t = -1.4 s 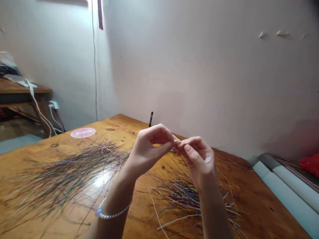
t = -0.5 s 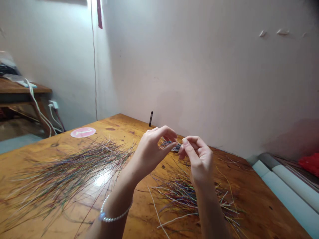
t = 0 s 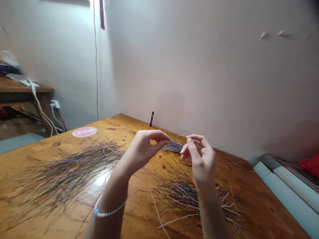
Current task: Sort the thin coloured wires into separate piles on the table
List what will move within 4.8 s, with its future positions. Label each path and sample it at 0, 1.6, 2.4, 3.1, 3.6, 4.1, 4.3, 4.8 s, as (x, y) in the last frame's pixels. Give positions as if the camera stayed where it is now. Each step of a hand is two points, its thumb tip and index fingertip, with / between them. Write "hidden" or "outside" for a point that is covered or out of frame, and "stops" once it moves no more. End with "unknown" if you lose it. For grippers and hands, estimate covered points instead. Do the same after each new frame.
thin blue wire: hidden hidden hidden hidden hidden hidden (129, 154) (122, 145)
thin dark wire: (178, 136) (118, 138) hidden hidden hidden hidden hidden hidden
left hand: (169, 142)/(170, 143) (118, 132)/(119, 131) (123, 171)/(130, 163) (106, 170)/(118, 165) (132, 159)/(131, 162) (132, 158)/(131, 162) (138, 150)/(139, 152) (140, 132)/(142, 131)
right hand: (188, 140)/(188, 140) (169, 146)/(166, 147) (156, 196)/(155, 180) (166, 214)/(156, 198) (169, 233)/(154, 221) (166, 232)/(152, 222) (166, 230)/(153, 221) (167, 223)/(156, 214)

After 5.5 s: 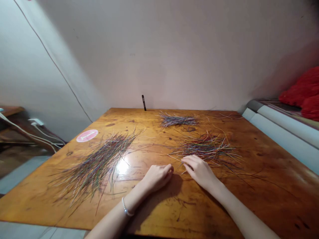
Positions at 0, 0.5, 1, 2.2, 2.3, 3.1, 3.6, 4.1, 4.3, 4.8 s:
thin blue wire: (162, 173) (147, 154) (154, 157) (180, 170) (182, 172) (184, 179) (181, 180) (165, 182) (167, 188) (185, 176)
left hand: (170, 171)/(171, 174) (154, 152)/(155, 154) (161, 157)/(163, 158) (182, 174)/(186, 174) (183, 177)/(185, 179) (189, 180)/(194, 174) (187, 180)/(189, 182) (188, 175)/(189, 179) (188, 177)/(189, 182) (189, 176)/(190, 183)
right hand: (186, 164)/(180, 162) (178, 166)/(179, 172) (193, 137)/(189, 136) (195, 179)/(187, 175) (197, 183)/(187, 179) (202, 190)/(190, 186) (199, 185)/(192, 182) (193, 176)/(190, 179) (192, 176)/(190, 176) (192, 174)/(190, 173)

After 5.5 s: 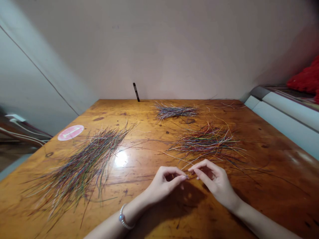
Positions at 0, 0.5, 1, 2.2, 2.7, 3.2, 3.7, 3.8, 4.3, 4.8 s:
left hand: (188, 177)/(188, 184) (184, 173)/(185, 179) (186, 173)/(186, 178) (187, 178)/(192, 178) (187, 178)/(192, 178) (187, 178)/(192, 178) (186, 179)/(191, 180) (187, 180)/(192, 181) (186, 179)/(190, 178) (186, 179)/(191, 177)
right hand: (195, 171)/(192, 172) (195, 173)/(192, 173) (197, 180)/(192, 179) (196, 180)/(198, 177) (199, 173)/(199, 173) (200, 180)/(198, 171) (200, 183)/(199, 174) (200, 182)/(199, 175) (199, 173)/(197, 170) (198, 178)/(196, 172)

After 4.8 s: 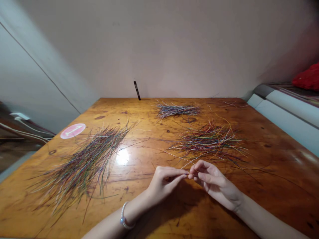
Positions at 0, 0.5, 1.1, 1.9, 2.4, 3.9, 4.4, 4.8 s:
thin blue wire: (188, 174) (187, 174) (189, 175) (163, 157) (92, 146) hidden hidden hidden
left hand: (186, 177)/(192, 176) (186, 178)/(192, 176) (186, 179)/(192, 178) (165, 157)/(168, 158) (94, 145)/(98, 145) (129, 142)/(132, 141) (141, 140)/(140, 134) (136, 142)/(139, 140)
right hand: (198, 176)/(196, 170) (195, 180)/(196, 175) (195, 174)/(195, 173) (197, 164)/(194, 166) (192, 173)/(191, 175) (194, 174)/(191, 180) stops

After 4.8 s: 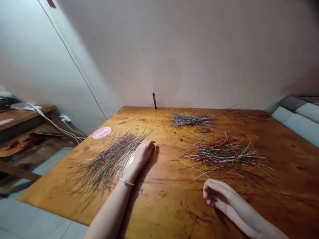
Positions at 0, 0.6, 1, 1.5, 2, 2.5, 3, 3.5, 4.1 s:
thin brown wire: (153, 146) (154, 146) (154, 146) (145, 143) (144, 144) (146, 142) (126, 138) (134, 144) hidden
left hand: (152, 146)/(155, 145) (153, 148)/(156, 151) (155, 148)/(156, 152) (151, 141)/(152, 141) (151, 141)/(152, 141) (154, 142)/(157, 139) (126, 128)/(128, 125) (138, 144)/(141, 142) (142, 144)/(145, 145)

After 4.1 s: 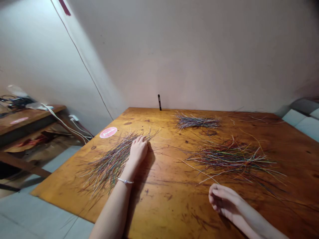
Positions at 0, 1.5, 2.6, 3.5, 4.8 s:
thin white wire: (212, 177) (212, 177) hidden hidden (209, 228)
thin dark green wire: (145, 143) (154, 153) (159, 160) stops
left hand: (147, 145)/(150, 146) (171, 145)/(170, 146) (197, 173)/(204, 170) (163, 149)/(167, 157) (208, 180)/(211, 195)
right hand: (211, 190)/(210, 194) (214, 187)/(204, 176) (213, 195)/(202, 173) (216, 192)/(207, 171) (201, 207)/(201, 210)

